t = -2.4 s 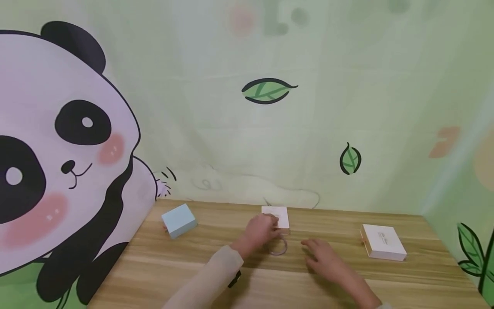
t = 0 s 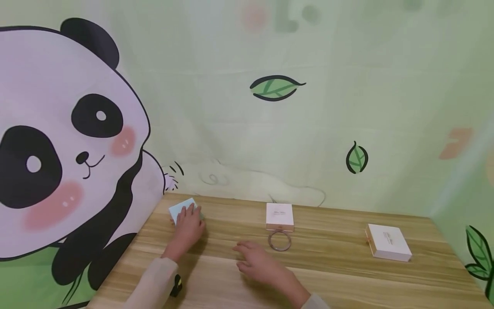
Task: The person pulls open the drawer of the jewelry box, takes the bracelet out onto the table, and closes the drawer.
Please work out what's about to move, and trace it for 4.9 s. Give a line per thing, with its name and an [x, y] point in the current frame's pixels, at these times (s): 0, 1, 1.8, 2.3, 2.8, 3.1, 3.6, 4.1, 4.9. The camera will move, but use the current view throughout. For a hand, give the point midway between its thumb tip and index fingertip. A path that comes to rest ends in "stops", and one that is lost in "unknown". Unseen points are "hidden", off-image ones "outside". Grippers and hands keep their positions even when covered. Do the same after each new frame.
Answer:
light blue jewelry box with drawer: [184, 213] [185, 213] [186, 215] [187, 215] [189, 217] [189, 217] [191, 219] [193, 220] [196, 221]
right hand: [234, 247] [218, 246] [217, 246] [218, 245] [218, 244] [218, 243] [218, 243] [216, 243] [216, 239]

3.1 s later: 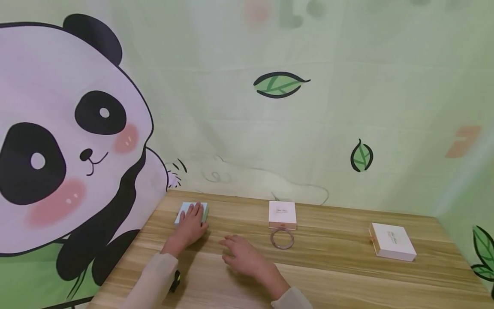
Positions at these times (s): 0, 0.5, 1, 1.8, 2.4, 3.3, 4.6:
light blue jewelry box with drawer: [191, 215] [194, 217] [196, 217] [199, 219] stops
left hand: [205, 209] [206, 212] [206, 215] [206, 220] [208, 213] [206, 218] [205, 216]
right hand: [221, 241] [221, 241] [218, 241] [219, 236] [221, 236] [219, 238] [217, 219]

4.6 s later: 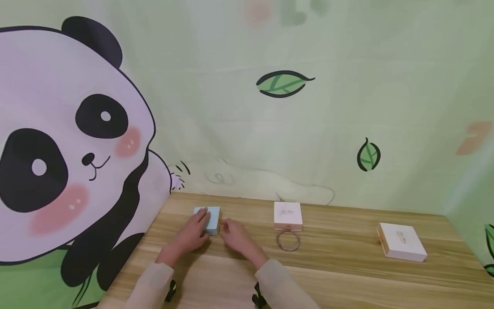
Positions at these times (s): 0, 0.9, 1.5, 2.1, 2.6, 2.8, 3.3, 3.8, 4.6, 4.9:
right hand: [221, 221] [221, 216] [220, 216] [221, 216] [221, 217] [223, 218] [231, 218] [234, 218] [237, 219] [240, 220]

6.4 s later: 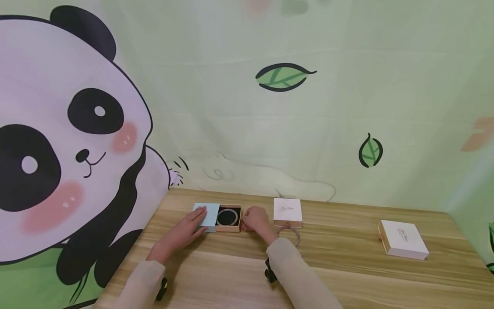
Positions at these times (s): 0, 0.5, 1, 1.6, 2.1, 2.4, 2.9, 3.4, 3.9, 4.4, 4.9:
silver bangle bracelet: [227, 216] [227, 216] [227, 216] [227, 216] [228, 218] [228, 216] [228, 216] [228, 216] [227, 215] [224, 219] [217, 235]
right hand: [242, 216] [244, 215] [242, 208] [227, 209] [221, 209] [219, 212] [220, 214] [221, 214] [219, 215] [216, 216] [210, 231]

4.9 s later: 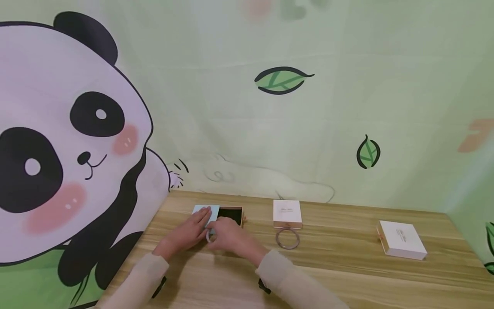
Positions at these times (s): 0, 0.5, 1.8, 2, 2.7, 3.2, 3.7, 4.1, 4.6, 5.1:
silver bangle bracelet: [217, 236] [217, 243] [221, 250] stops
right hand: [210, 233] [209, 238] [213, 248] [213, 247] [237, 223] [239, 225] [238, 225] [238, 222] [236, 219] [232, 222]

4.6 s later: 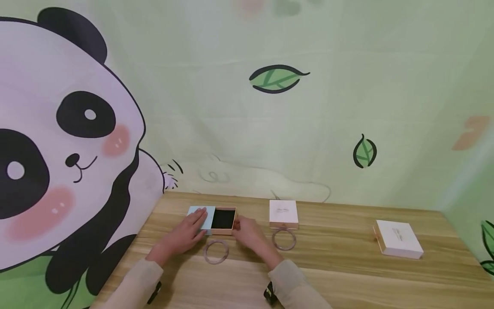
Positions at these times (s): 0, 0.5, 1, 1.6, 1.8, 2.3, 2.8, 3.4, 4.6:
right hand: [232, 221] [228, 223] [230, 221] [228, 217] [230, 215] [227, 216] [218, 219] [216, 219] [233, 231]

